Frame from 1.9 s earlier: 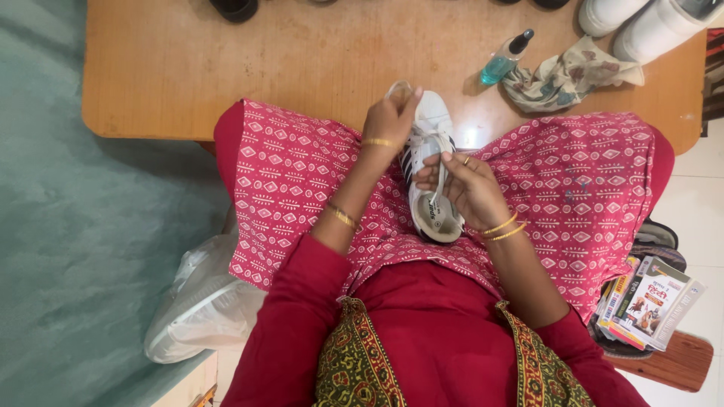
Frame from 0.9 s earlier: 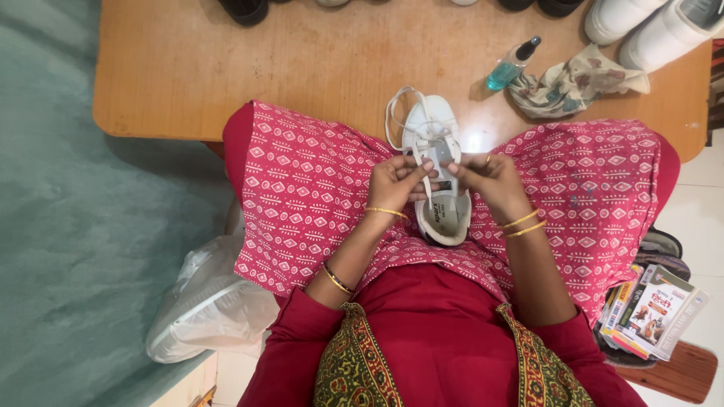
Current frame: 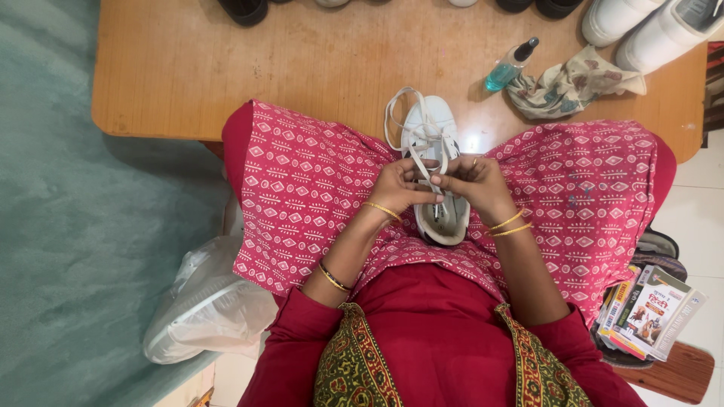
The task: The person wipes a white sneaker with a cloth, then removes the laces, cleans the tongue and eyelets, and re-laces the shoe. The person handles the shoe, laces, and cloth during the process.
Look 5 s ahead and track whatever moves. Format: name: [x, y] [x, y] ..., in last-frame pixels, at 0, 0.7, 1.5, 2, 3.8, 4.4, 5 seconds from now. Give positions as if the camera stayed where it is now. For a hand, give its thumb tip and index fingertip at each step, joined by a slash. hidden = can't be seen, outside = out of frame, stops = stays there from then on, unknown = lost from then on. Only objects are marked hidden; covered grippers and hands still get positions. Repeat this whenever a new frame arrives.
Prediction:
white shoelace: [425, 165] [429, 166] [438, 160] [439, 160] [469, 251] [458, 241] [472, 205]
left hand: [437, 197]/[436, 164] [433, 182]/[426, 150] [440, 193]/[440, 169] [441, 200]/[447, 181] outside [503, 406]/[507, 401] [503, 307]/[514, 304]
right hand: [438, 180]/[439, 176] [443, 193]/[441, 180] [444, 185]/[443, 167] [444, 183]/[446, 155] [432, 133]/[433, 123] [432, 99]/[433, 101] unknown

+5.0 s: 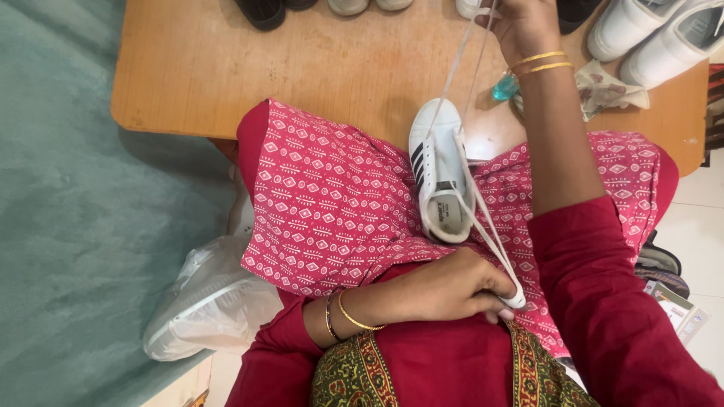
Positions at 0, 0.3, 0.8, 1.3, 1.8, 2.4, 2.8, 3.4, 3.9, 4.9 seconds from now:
white shoelace: [477, 209] [481, 215] [476, 209] [482, 217] [476, 242] [472, 229] [468, 221] [460, 247] [463, 241] [447, 219]
left hand: [506, 311]/[517, 308] [510, 344]/[511, 336] [502, 318]/[503, 314] [506, 340]/[518, 326] [494, 319]/[511, 313] [446, 222]/[456, 214] [459, 229]/[467, 222] outside outside [436, 177]/[441, 165]

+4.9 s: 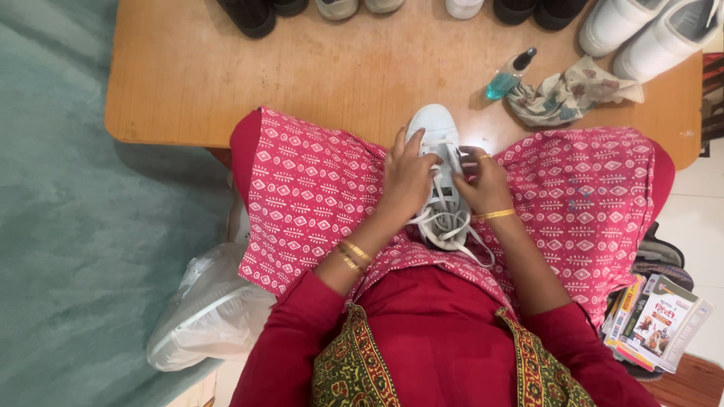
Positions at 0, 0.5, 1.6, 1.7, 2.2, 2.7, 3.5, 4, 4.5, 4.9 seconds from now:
white shoelace: [446, 219] [445, 220] [451, 175] [456, 161] [437, 157] [465, 143] [439, 155] [452, 145] [433, 155] [435, 153]
left hand: [433, 178]/[437, 165] [451, 163]/[442, 161] [446, 182]/[447, 183] [442, 174]/[445, 176] [435, 164]/[439, 167] [425, 150]/[429, 160] [431, 162]/[432, 168] [424, 155]/[429, 159] [430, 160]/[426, 165] [432, 171]/[415, 164]
right hand: [456, 174]/[464, 149] [463, 171]/[467, 151] [487, 141]/[488, 137] [493, 131]/[497, 127] [445, 160]/[437, 144] [545, 102]/[558, 95] [450, 154]/[446, 141] [490, 125]/[496, 109] [439, 159]/[442, 151] [439, 169]/[446, 160]

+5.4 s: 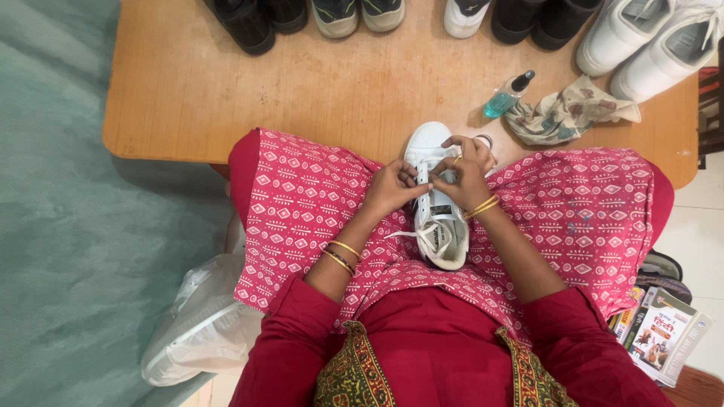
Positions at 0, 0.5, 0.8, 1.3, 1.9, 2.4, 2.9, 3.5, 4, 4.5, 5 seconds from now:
white shoelace: [430, 164] [415, 166] [388, 176] [418, 169] [400, 187] [404, 184] [416, 171] [407, 180] [419, 169] [429, 167] [438, 179]
left hand: [427, 186]/[412, 177] [409, 164]/[404, 164] [308, 188]/[301, 184] [419, 169]/[414, 159] [377, 209]/[363, 187] [388, 194]/[383, 194] [410, 173]/[401, 169] [394, 194]/[389, 193] [420, 174]/[413, 165] [423, 176]/[425, 168] [431, 181]/[429, 182]
right hand: [432, 182]/[436, 176] [431, 182]/[434, 171] [436, 177]/[439, 163] [433, 176]/[435, 169] [430, 178]/[432, 166] [435, 176]/[450, 145] [438, 176]/[451, 146] [447, 172]/[458, 147] [431, 180]/[440, 177] [433, 185]/[435, 183] [466, 190]/[457, 198]

